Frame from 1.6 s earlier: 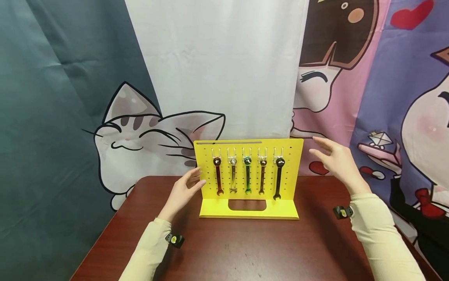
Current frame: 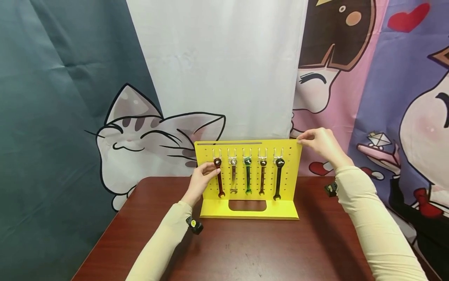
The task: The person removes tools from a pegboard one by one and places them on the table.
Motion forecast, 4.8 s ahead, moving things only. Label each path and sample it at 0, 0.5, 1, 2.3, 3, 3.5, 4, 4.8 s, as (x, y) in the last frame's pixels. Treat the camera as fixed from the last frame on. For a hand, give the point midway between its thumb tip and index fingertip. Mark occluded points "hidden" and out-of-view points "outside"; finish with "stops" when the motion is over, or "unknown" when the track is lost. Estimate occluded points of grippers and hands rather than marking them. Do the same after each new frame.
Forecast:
red wrench: (220, 178) (220, 177) (217, 178) (186, 192) (190, 202) (191, 212) (192, 215) (193, 217)
left hand: (219, 168) (219, 168) (216, 169) (187, 177) (192, 190) (194, 197) (195, 202) (196, 206)

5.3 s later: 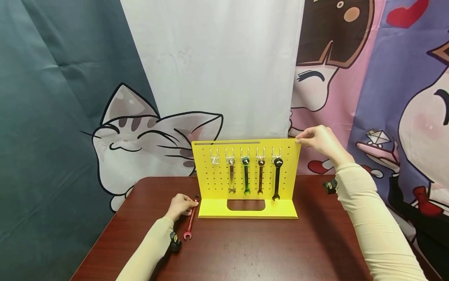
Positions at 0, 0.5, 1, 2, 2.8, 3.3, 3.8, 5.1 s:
left hand: (195, 206) (195, 207) (195, 208) (194, 202) (213, 183) (226, 176) (233, 170) (233, 174)

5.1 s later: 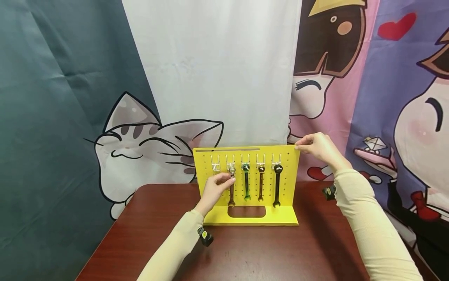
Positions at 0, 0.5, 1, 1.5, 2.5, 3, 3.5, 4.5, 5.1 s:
silver wrench: (232, 187) (227, 188) (209, 183) (191, 181) (176, 198) (180, 212) (182, 217) (188, 222) (186, 223)
left hand: (233, 180) (229, 179) (209, 172) (189, 168) (176, 180) (181, 195) (184, 202) (190, 209) (190, 210)

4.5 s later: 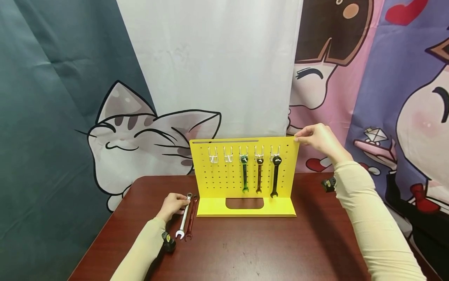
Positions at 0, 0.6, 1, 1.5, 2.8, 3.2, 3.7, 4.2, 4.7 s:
left hand: (187, 202) (187, 203) (188, 203) (188, 203) (212, 183) (231, 176) (244, 169) stops

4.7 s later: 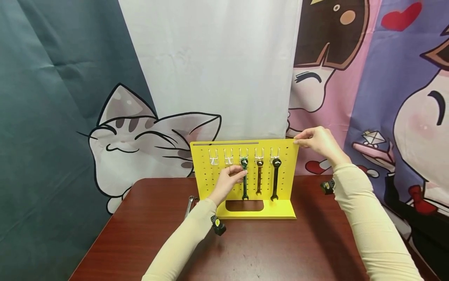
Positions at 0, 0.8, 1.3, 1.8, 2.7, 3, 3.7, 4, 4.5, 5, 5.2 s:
green wrench: (245, 180) (246, 183) (242, 184) (221, 182) (182, 182) (177, 185) (174, 200) (175, 204) (178, 210) (178, 215) (179, 216)
left hand: (246, 171) (248, 174) (244, 176) (223, 172) (183, 171) (178, 172) (176, 186) (176, 191) (179, 198) (181, 203) (181, 205)

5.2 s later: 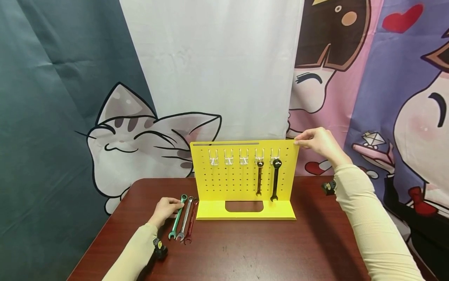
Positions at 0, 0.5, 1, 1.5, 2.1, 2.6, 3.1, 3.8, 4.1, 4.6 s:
left hand: (180, 206) (182, 207) (182, 207) (182, 207) (182, 207) (182, 207) (182, 207) (194, 191) (200, 187) (219, 181)

